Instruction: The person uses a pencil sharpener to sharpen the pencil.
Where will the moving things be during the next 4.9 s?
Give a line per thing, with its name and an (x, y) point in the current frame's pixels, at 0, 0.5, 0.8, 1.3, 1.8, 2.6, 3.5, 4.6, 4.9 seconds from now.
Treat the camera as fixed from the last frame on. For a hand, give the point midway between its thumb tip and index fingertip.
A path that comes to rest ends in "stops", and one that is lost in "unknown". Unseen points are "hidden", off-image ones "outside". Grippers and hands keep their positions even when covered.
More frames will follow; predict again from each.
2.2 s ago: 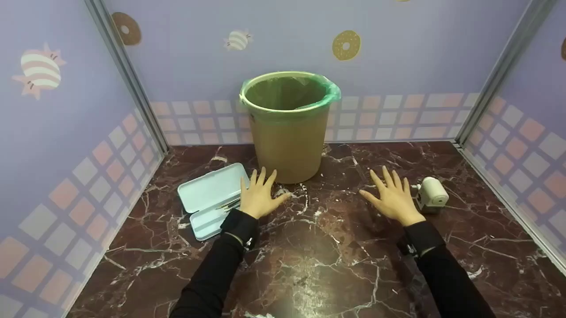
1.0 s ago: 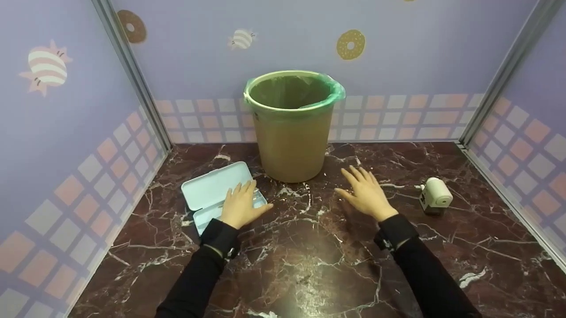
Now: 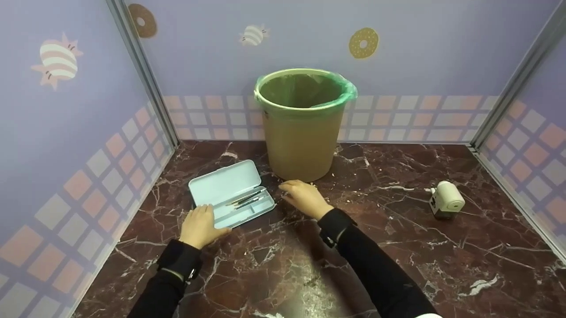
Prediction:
dark wooden pencil: (248, 199) (248, 199) (248, 199) (246, 194) (246, 194) (250, 195) (273, 192) (307, 189) (319, 187)
left hand: (218, 215) (216, 217) (216, 218) (215, 217) (215, 216) (215, 216) (216, 218) (249, 198) (282, 187)
right hand: (278, 188) (265, 188) (261, 189) (261, 188) (261, 190) (263, 190) (280, 191) (310, 199) (319, 200)

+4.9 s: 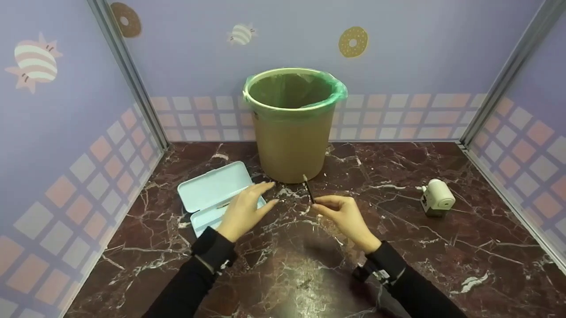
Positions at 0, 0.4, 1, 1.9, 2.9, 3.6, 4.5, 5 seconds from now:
dark wooden pencil: (309, 190) (318, 194) (318, 195) (318, 204) (320, 207) (320, 208) (317, 210) (314, 213)
left hand: (273, 189) (310, 191) (316, 197) (312, 203) (306, 208) (305, 205) (297, 208) (295, 210)
right hand: (311, 201) (317, 204) (316, 207) (326, 202) (321, 207) (332, 205) (375, 193) (419, 188)

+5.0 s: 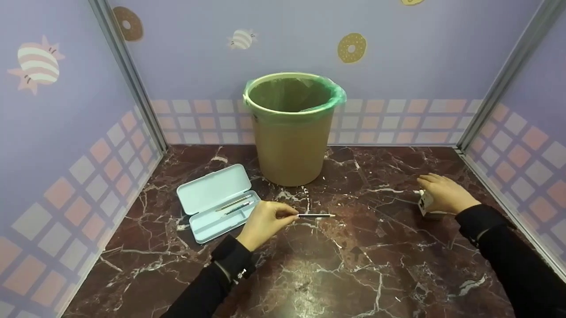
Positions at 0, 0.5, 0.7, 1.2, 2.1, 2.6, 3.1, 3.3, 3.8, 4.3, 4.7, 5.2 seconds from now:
dark wooden pencil: (313, 216) (312, 213) (311, 214) (311, 215) (310, 218) (311, 218) (311, 219) (311, 218) (311, 219) (310, 225) stops
white hand-crank pencil sharpener: (432, 201) (431, 201) (431, 202) (417, 214) (356, 224) (357, 223) (359, 220) (358, 221) (349, 226) (341, 230) (335, 235) (335, 235)
left hand: (294, 212) (293, 211) (293, 211) (293, 213) (293, 216) (293, 216) (293, 216) (293, 216) (293, 217) (293, 222) stops
right hand: (417, 192) (423, 196) (424, 199) (403, 206) (349, 209) (351, 210) (361, 212) (361, 211) (354, 219) (345, 225) (340, 228) (339, 229)

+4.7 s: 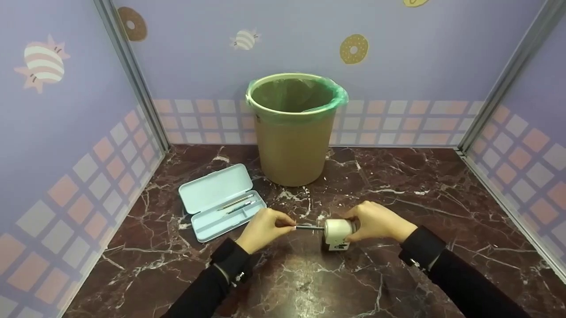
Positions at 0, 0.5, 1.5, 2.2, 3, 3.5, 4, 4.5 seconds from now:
white hand-crank pencil sharpener: (337, 234) (337, 234) (333, 234) (331, 233) (328, 233) (322, 233) stops
left hand: (293, 224) (293, 223) (291, 225) (298, 225) (306, 227) (315, 233) stops
right hand: (341, 228) (341, 229) (338, 230) (335, 228) (331, 228) (322, 228) (321, 228) (331, 232)

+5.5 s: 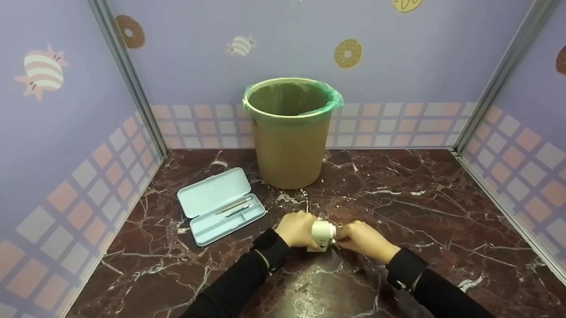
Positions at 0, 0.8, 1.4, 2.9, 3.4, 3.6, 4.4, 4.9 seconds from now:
right hand: (333, 241) (335, 247) (336, 247) (339, 219) (339, 214) (339, 214) (337, 230) (334, 243)

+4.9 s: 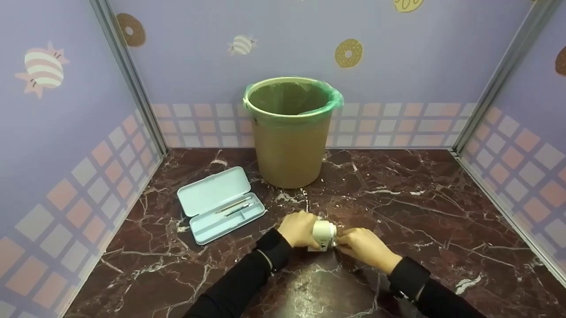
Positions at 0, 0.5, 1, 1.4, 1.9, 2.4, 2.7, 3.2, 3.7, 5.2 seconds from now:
right hand: (333, 242) (336, 247) (338, 244) (340, 238) (339, 220) (336, 211) (336, 211) (336, 212) (337, 226) (338, 250)

